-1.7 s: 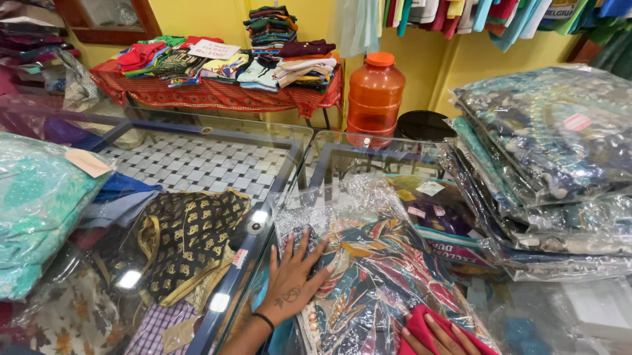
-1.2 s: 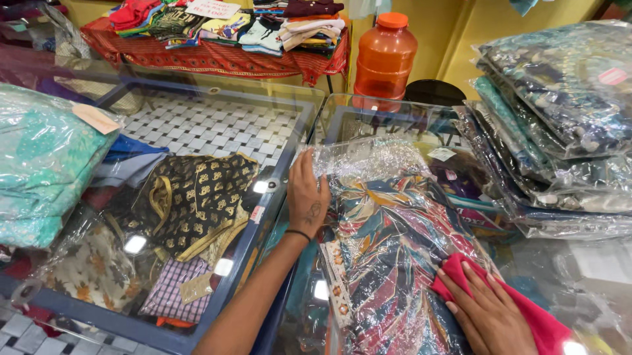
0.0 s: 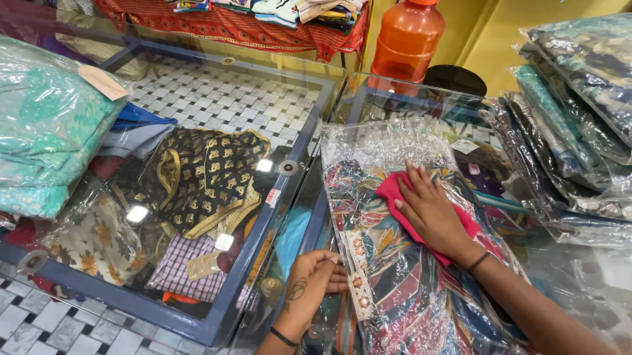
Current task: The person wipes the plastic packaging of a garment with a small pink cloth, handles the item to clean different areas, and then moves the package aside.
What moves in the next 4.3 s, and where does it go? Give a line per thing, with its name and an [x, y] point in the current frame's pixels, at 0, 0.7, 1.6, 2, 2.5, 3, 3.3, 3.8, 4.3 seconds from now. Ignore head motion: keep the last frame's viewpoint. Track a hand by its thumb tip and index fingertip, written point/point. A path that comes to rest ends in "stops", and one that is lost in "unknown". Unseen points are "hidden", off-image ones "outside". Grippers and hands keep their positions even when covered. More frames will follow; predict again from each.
small pink cloth: [423, 212] [376, 202] [370, 191] [376, 220] [383, 252] [394, 245] [429, 213] [390, 283] [391, 291]
left hand: [337, 262]/[344, 262] [359, 333]/[356, 298] [348, 328]/[350, 289] outside outside outside/[372, 349] outside/[364, 331] outside/[353, 323] [313, 313]/[360, 321]
right hand: [396, 207]/[396, 178] [354, 206]/[344, 178] [345, 199]/[336, 171] [346, 224]/[339, 191] [347, 256]/[341, 222] [362, 247]/[354, 216] [404, 205]/[406, 178] [359, 288]/[343, 253] [361, 302]/[350, 262]

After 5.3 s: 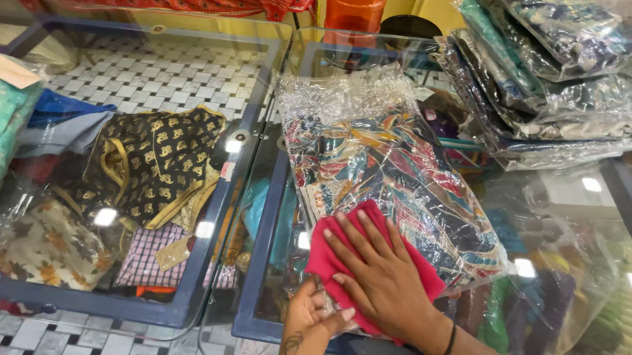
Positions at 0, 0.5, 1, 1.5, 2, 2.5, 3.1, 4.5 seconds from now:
small pink cloth: [370, 264] [391, 262] [459, 255] [385, 159] [381, 159] [381, 162] [381, 164] [406, 160]
multicolored leaf-print garment in clear plastic: [380, 192] [382, 199] [355, 198] [361, 186] [355, 183] [361, 184] [358, 189] [353, 203]
left hand: [349, 309]/[322, 274] [345, 315]/[333, 267] [283, 299]/[274, 254] [450, 332]/[447, 313] [461, 350]/[449, 341] [464, 317]/[458, 292] [438, 344]/[436, 329] [308, 237]/[267, 200]
right hand: [334, 278]/[327, 233] [355, 259]/[369, 213] [432, 241]/[442, 199] [358, 166]/[350, 134] [356, 165]/[348, 134] [354, 167]/[347, 135] [355, 167]/[347, 136] [377, 163]/[375, 130]

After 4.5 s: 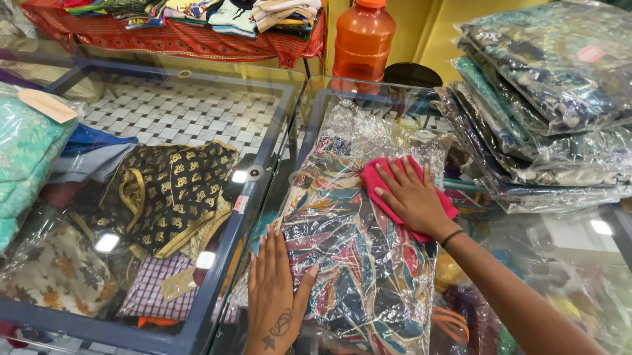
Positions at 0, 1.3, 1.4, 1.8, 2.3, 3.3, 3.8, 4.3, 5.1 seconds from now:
small pink cloth: [405, 195] [387, 279] [398, 237] [399, 234] [402, 206] [449, 235] [464, 231] [448, 242] [373, 235]
multicolored leaf-print garment in clear plastic: [355, 237] [350, 225] [351, 225] [344, 237] [337, 238] [342, 244] [341, 245] [349, 243] [330, 240]
left hand: [313, 270]/[273, 233] [360, 262]/[312, 227] [368, 267]/[314, 229] [348, 276]/[304, 222] [348, 280]/[336, 236] [340, 292]/[335, 245] [337, 286]/[334, 242] [307, 266]/[321, 229] [376, 276]/[368, 265]
right hand: [378, 198]/[376, 167] [362, 296]/[349, 258] [378, 240]/[370, 204] [374, 237]/[375, 200] [381, 205]/[381, 174] [420, 228]/[427, 195] [435, 230]/[446, 195] [416, 239]/[424, 203] [348, 247]/[350, 207]

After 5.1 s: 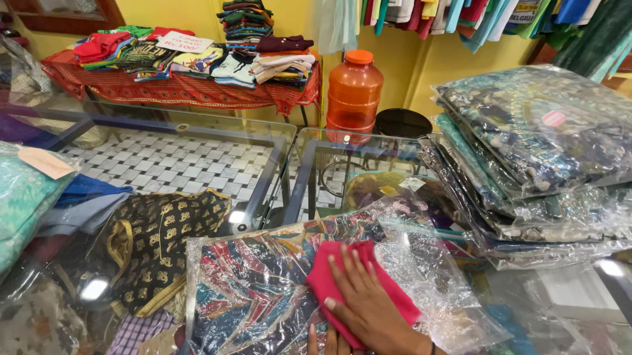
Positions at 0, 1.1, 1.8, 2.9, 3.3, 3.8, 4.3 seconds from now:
small pink cloth: [357, 288] [371, 240] [397, 220] [444, 314] outside [425, 334] [439, 317]
multicolored leaf-print garment in clear plastic: [316, 291] [308, 286] [307, 285] [312, 303] [314, 299] [311, 297] [308, 301]
left hand: [364, 331]/[355, 319] [360, 324]/[355, 317] [363, 334]/[360, 313] outside/[318, 353] [346, 354]/[339, 316] outside/[335, 312] outside/[334, 316]
right hand: [332, 302]/[335, 258] [348, 247]/[340, 222] [366, 224]/[370, 198] [404, 319]/[407, 277] outside/[370, 342] outside/[387, 315] [404, 345]/[401, 297]

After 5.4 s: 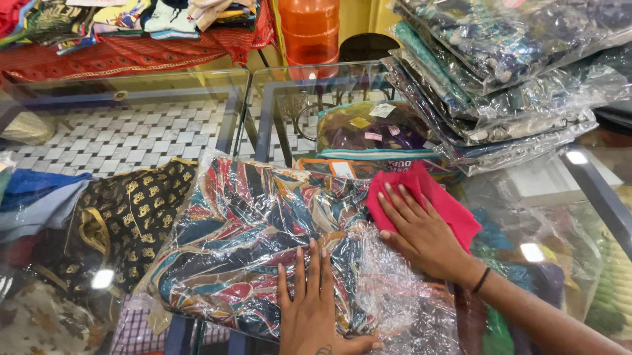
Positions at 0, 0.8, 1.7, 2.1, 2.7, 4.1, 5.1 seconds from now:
small pink cloth: [420, 209] [351, 237] [264, 155] [307, 143] [303, 218] [334, 252] [350, 165]
multicolored leaf-print garment in clear plastic: [291, 251] [298, 215] [286, 230] [309, 228] [312, 231] stops
left hand: [376, 344]/[318, 252] [305, 266]/[297, 225] [262, 265]/[234, 250] [262, 301]/[222, 279] [295, 295]/[239, 277] [264, 284]/[254, 274] [266, 289]/[258, 269]
right hand: [383, 234]/[382, 193] [319, 276]/[306, 234] [240, 178]/[229, 159] [277, 155]/[274, 138] [277, 254]/[259, 222] [320, 274]/[298, 246] [325, 169]/[320, 148]

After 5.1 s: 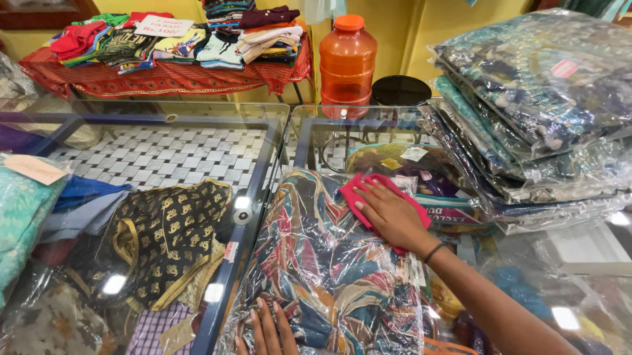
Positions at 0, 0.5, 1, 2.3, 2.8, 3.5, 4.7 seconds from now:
small pink cloth: [383, 207] [334, 224] [282, 241] [313, 190] [396, 207] [380, 213] [325, 207]
right hand: [358, 209]/[353, 188] [308, 242]/[305, 208] [263, 268]/[248, 238] [285, 193]/[300, 172] [363, 200]/[382, 189] [347, 218]/[355, 191] [293, 223]/[298, 188]

